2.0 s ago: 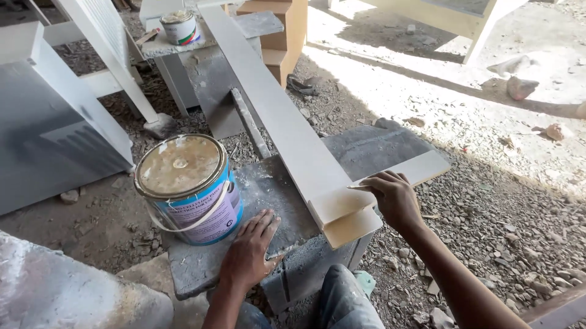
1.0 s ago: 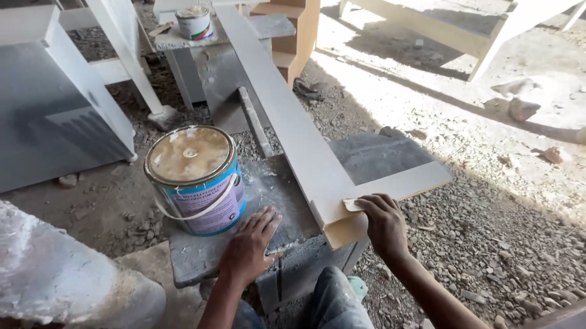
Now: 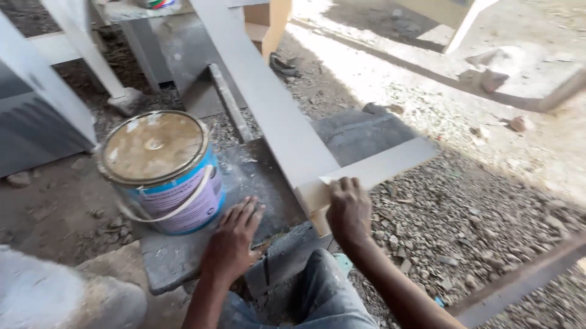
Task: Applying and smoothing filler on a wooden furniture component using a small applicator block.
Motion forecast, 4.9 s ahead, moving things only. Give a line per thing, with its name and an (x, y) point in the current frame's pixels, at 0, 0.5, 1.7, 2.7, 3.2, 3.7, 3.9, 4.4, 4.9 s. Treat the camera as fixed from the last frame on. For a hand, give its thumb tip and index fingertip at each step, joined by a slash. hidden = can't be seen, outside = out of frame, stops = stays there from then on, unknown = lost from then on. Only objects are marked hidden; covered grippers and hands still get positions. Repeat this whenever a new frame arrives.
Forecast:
small beige filler applicator: (330, 182) (365, 175) (324, 210) (299, 197) (349, 183) (350, 202) (370, 171) (324, 200) (326, 181)
right hand: (346, 196)/(335, 186) (369, 175)/(360, 172) (334, 213)/(325, 211) (314, 204)/(304, 202) (354, 181)/(349, 182) (360, 204)/(351, 200) (379, 172)/(373, 170) (337, 203)/(329, 198) (328, 182)/(328, 181)

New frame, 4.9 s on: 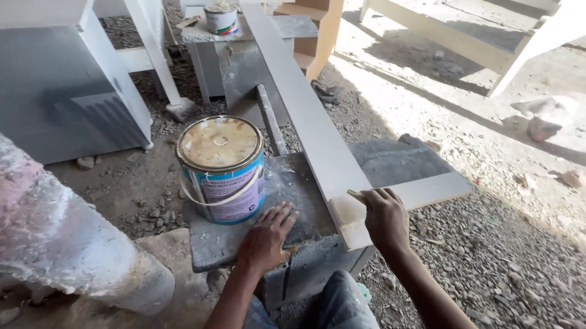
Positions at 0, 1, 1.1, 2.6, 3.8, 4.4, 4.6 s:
small beige filler applicator: (357, 196) (376, 207) (377, 208) (374, 226) (364, 198) (373, 225) (403, 197)
right hand: (359, 197)/(359, 196) (388, 207)/(382, 204) (387, 210)/(381, 209) (381, 226)/(381, 228) (368, 196)/(366, 196) (380, 226)/(375, 227) (408, 201)/(405, 200)

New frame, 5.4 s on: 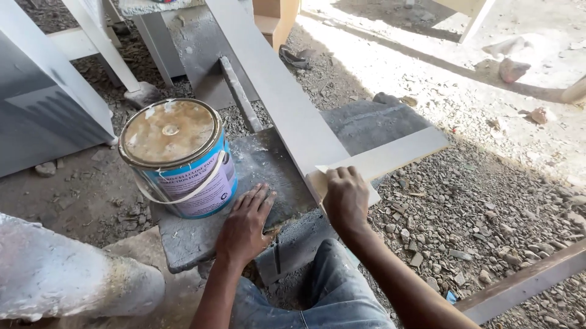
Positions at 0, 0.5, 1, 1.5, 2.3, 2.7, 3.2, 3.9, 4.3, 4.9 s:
small beige filler applicator: (324, 170) (312, 199) (357, 172) (368, 182) (351, 193) (342, 185) (372, 173) (349, 206) (384, 229) (370, 180)
right hand: (331, 182)/(330, 178) (319, 208)/(312, 205) (366, 172)/(362, 172) (378, 184)/(371, 187) (360, 191)/(356, 195) (352, 185)/(347, 185) (379, 176)/(374, 175) (357, 207)/(350, 207) (395, 235)/(388, 235) (374, 182)/(368, 176)

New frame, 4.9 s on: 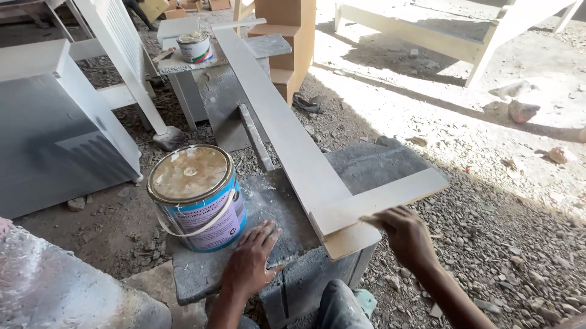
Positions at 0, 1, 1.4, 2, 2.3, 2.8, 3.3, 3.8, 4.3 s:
small beige filler applicator: (371, 220) (375, 209) (375, 225) (360, 219) (382, 217) (369, 209) (381, 201) (377, 202) (384, 199)
right hand: (375, 222)/(368, 216) (382, 209)/(377, 211) (382, 225)/(376, 224) (373, 218)/(362, 218) (389, 220)/(382, 214) (374, 207)/(373, 216) (389, 197)/(385, 210) (383, 202)/(382, 199) (396, 196)/(392, 212)

